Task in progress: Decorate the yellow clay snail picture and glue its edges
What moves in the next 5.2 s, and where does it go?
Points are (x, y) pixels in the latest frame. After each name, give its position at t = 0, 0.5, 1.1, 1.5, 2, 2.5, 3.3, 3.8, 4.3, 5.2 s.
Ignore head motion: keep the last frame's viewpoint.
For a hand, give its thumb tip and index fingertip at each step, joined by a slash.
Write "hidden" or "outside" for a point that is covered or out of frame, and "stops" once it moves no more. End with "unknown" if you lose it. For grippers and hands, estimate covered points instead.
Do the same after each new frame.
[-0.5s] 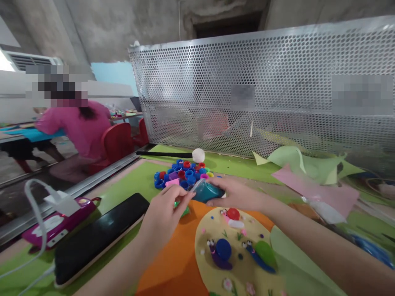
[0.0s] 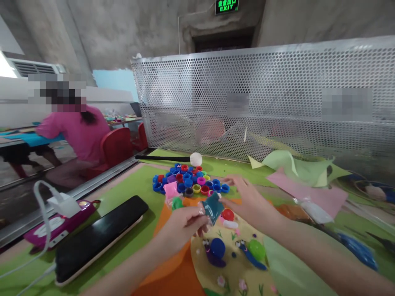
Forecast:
teal clay packet: (212, 208) (220, 210) (236, 217) (240, 225) (240, 227) (242, 233) (244, 250) (238, 241) (239, 244) (242, 228)
left hand: (205, 214)/(206, 229) (230, 236)/(218, 250) (228, 222)/(215, 239) (224, 225)/(212, 246) (214, 225)/(213, 237) (220, 233)/(226, 225) (229, 269)/(233, 266) (215, 248)/(224, 236) (221, 247)/(222, 249) (210, 230)/(214, 224)
right hand: (220, 199)/(219, 187) (222, 231)/(230, 240) (239, 222)/(258, 238) (253, 236)/(260, 229) (249, 241)/(233, 215) (243, 251)/(230, 216) (235, 267)/(234, 244) (227, 261)/(226, 232) (232, 264)/(232, 236) (238, 238)/(229, 216)

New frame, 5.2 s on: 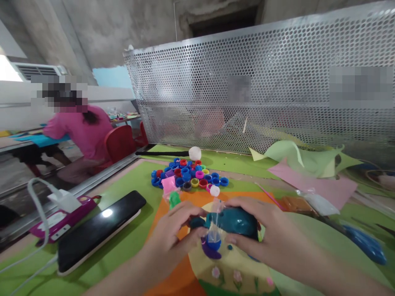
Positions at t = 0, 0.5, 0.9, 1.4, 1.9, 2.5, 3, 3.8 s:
teal clay packet: (235, 223) (233, 225) (236, 218) (238, 219) (236, 224) (235, 229) (232, 219) (237, 265)
small piece of teal clay: (197, 222) (193, 218) (174, 203) (182, 202) (183, 217) (185, 221) (176, 225) hidden
left hand: (201, 224)/(207, 218) (197, 221)/(211, 212) (189, 203)/(191, 209) (189, 202)/(190, 199) (195, 218)/(201, 220) (198, 233)/(215, 235) (197, 218)/(206, 219) (216, 252)/(202, 278)
right hand: (230, 232)/(222, 210) (227, 235)/(219, 214) (229, 223)/(223, 206) (229, 224)/(224, 206) (227, 231)/(221, 210) (223, 239)/(220, 216) (223, 227)/(220, 207) (224, 228)/(238, 248)

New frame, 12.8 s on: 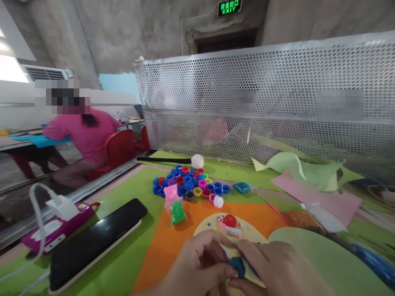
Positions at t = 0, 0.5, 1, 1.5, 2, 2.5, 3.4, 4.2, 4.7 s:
small piece of teal clay: (238, 266) (237, 231) (234, 272) (241, 257) (240, 237) (242, 253) (245, 269) (242, 294) hidden
left hand: (239, 270)/(234, 245) (212, 221)/(210, 209) (243, 289)/(225, 220) (236, 284)/(208, 205) (232, 263)/(202, 203) (236, 264)/(213, 215) outside/(216, 216) outside/(214, 220) outside/(204, 227)
right hand: (231, 277)/(242, 262) (264, 226)/(274, 234) (244, 273)/(255, 289) (248, 258)/(263, 261) (260, 225)/(266, 236) (262, 233)/(270, 248) (238, 272)/(257, 275) (240, 269)/(262, 294) (234, 277)/outside

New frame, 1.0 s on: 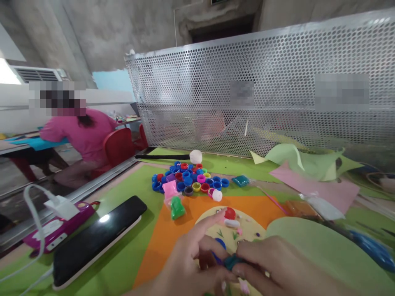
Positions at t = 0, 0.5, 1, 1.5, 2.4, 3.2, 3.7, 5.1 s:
small piece of teal clay: (231, 262) (238, 247) (237, 229) (239, 244) (242, 259) (239, 282) hidden (244, 251)
left hand: (239, 278)/(223, 213) (232, 274)/(206, 199) (228, 254)/(199, 197) (232, 254)/(211, 208) (243, 287)/(214, 210) (248, 294)/(212, 214) outside/(203, 220) outside/(209, 207)
right hand: (241, 262)/(252, 277) (245, 248)/(260, 251) (256, 216)/(263, 226) (258, 224)/(267, 238) (234, 262)/(254, 264) (236, 259)/(259, 282) (230, 267)/(256, 285) (246, 250)/(259, 261)

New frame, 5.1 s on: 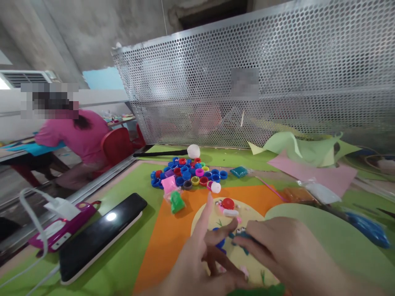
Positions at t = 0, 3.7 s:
small piece of teal clay: (240, 238) (220, 221)
left hand: (247, 280)/(207, 199) (225, 227)/(223, 208)

